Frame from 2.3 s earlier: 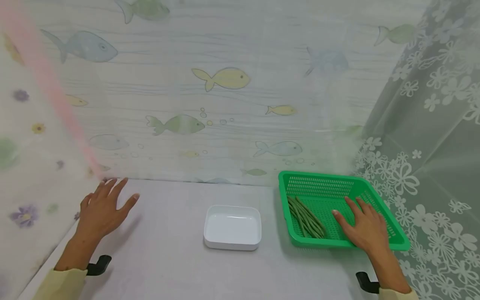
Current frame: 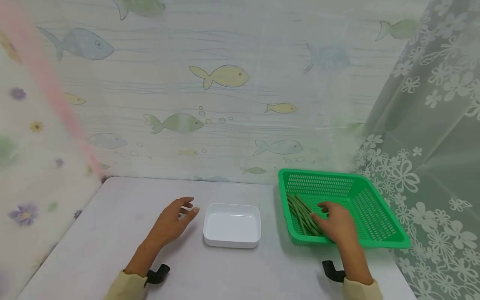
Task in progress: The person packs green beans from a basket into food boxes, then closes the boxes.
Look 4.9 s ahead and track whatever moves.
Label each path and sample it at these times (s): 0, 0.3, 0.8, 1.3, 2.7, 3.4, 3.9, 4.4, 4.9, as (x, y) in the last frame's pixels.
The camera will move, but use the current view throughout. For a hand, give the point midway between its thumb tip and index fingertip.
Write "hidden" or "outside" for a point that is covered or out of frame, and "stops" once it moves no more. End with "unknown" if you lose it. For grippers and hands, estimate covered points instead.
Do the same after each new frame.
green bean: hidden hidden hidden hidden hidden hidden (302, 208) (305, 203) (304, 197)
left hand: (195, 203) (207, 206) (212, 209) (209, 211) stops
right hand: (313, 210) (307, 211) (301, 212) (300, 217) (300, 221) (304, 218) (306, 217) (309, 209) (304, 201)

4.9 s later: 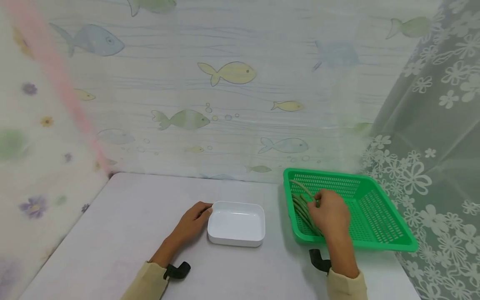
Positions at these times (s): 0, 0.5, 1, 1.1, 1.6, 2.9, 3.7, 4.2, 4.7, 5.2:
green bean: (311, 197) (291, 193) (264, 200) (258, 202) (242, 208) (238, 218) (235, 222) (236, 227) stops
right hand: (311, 201) (295, 201) (268, 207) (262, 209) (245, 215) (241, 221) (239, 220) (240, 217) (249, 210) (265, 202)

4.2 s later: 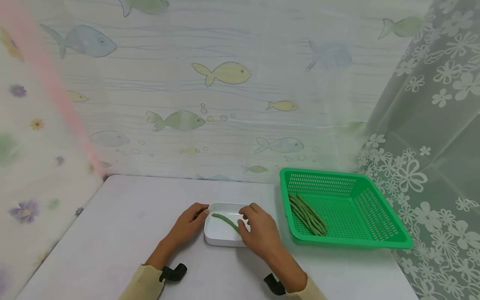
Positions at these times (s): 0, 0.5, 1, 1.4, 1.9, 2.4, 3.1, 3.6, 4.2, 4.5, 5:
left hand: (208, 208) (208, 208) (208, 208) (208, 208) (208, 208) (208, 208) (207, 208) (210, 224) stops
right hand: (237, 218) (246, 211) (263, 202) (275, 198) (286, 196) (295, 196) (304, 203) (314, 216) (316, 226) (319, 231) (319, 231)

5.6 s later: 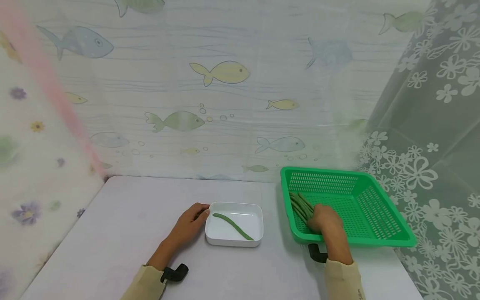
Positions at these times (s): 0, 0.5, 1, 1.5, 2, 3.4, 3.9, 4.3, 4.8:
green bean: hidden (312, 210) (310, 204) (313, 204) (296, 204) (245, 215) (240, 220) (241, 221) (239, 227)
right hand: (310, 221) (313, 218) (319, 219) (323, 218) (303, 219) (255, 228) (250, 233) stops

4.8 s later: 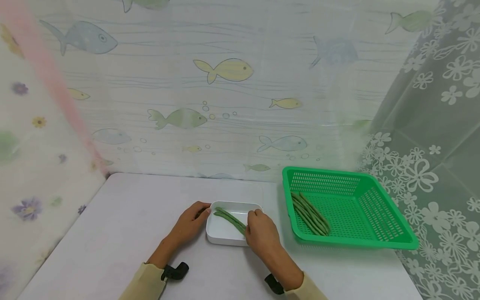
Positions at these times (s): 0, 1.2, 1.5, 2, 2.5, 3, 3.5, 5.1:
right hand: (248, 225) (248, 219) (254, 215) (268, 208) (280, 204) (294, 193) (304, 195) (315, 214)

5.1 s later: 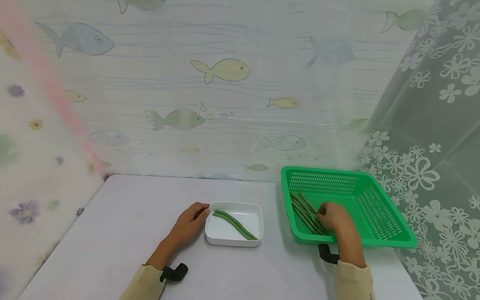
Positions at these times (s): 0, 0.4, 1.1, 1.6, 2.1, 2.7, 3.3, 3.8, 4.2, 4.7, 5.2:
green bean: (315, 212) (317, 212) (320, 212) (323, 209) (324, 203) (316, 197) (292, 197) (266, 206) (254, 209) (244, 215) (240, 220)

